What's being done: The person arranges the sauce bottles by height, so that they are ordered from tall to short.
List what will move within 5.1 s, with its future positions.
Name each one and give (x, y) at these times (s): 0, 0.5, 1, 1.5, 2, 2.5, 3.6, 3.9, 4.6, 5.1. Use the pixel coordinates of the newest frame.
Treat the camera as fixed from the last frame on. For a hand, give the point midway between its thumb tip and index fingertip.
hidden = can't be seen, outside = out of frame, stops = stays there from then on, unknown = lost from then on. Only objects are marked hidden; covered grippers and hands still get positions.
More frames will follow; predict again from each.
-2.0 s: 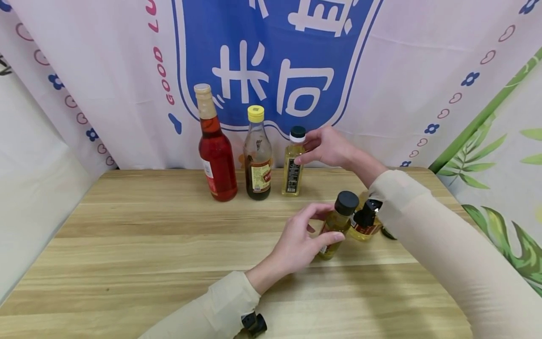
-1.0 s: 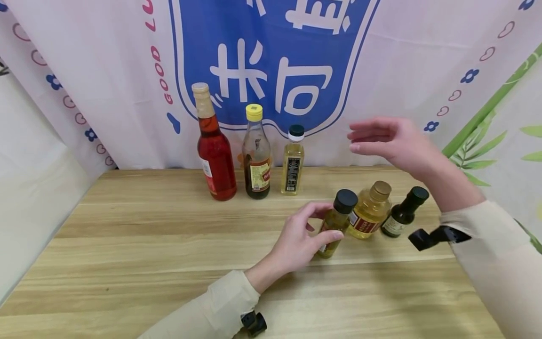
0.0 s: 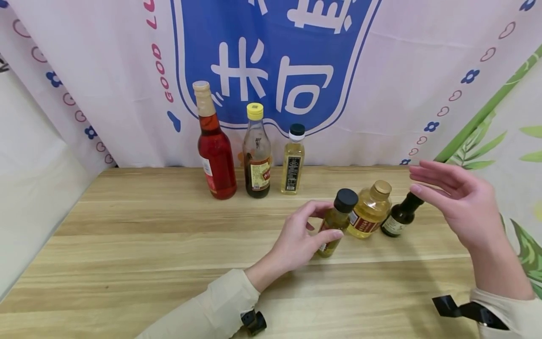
olive oil bottle with black cap and red label: (335, 224) (335, 224) (335, 224) (336, 223) (335, 224) (335, 224) (334, 223) (330, 208) (331, 173) (333, 167)
left hand: (331, 217) (331, 218) (331, 218) (331, 218) (331, 219) (331, 218) (331, 214) (326, 197) (326, 163) (328, 156)
right hand: (408, 175) (409, 190) (394, 205) stops

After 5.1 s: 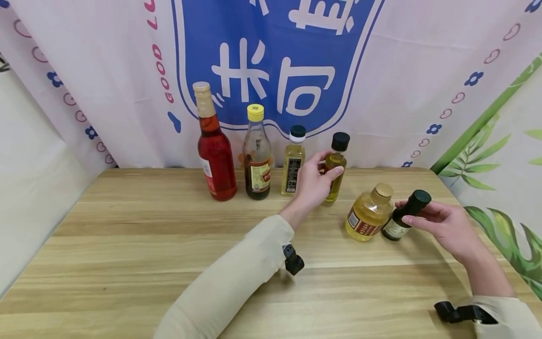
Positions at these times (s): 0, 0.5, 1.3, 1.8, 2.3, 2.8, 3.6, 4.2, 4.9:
left hand: (329, 158) (327, 159) (325, 159) (324, 158) (329, 166) (360, 194) (368, 202) stops

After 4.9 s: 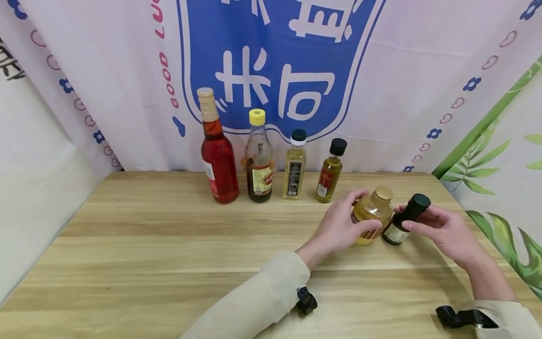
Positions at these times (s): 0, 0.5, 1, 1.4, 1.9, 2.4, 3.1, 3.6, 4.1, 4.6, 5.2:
squat yellow oil bottle with gold cap: (372, 216) (372, 215) (372, 215) (371, 209) (367, 186) (367, 180) stops
left hand: (366, 205) (366, 211) (366, 212) (366, 204) (360, 181) (360, 176) (359, 176) (356, 177) stops

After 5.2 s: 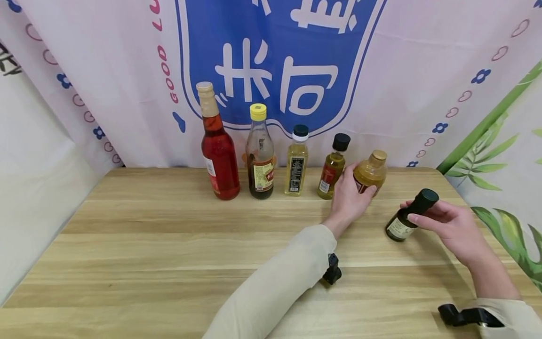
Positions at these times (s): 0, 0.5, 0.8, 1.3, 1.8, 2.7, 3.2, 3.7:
small dark green bottle with cream label: (411, 216) (411, 206) (412, 199) (404, 187) (402, 179) stops
right hand: (399, 210) (400, 198) (401, 192) (394, 181) (393, 172) (390, 176) stops

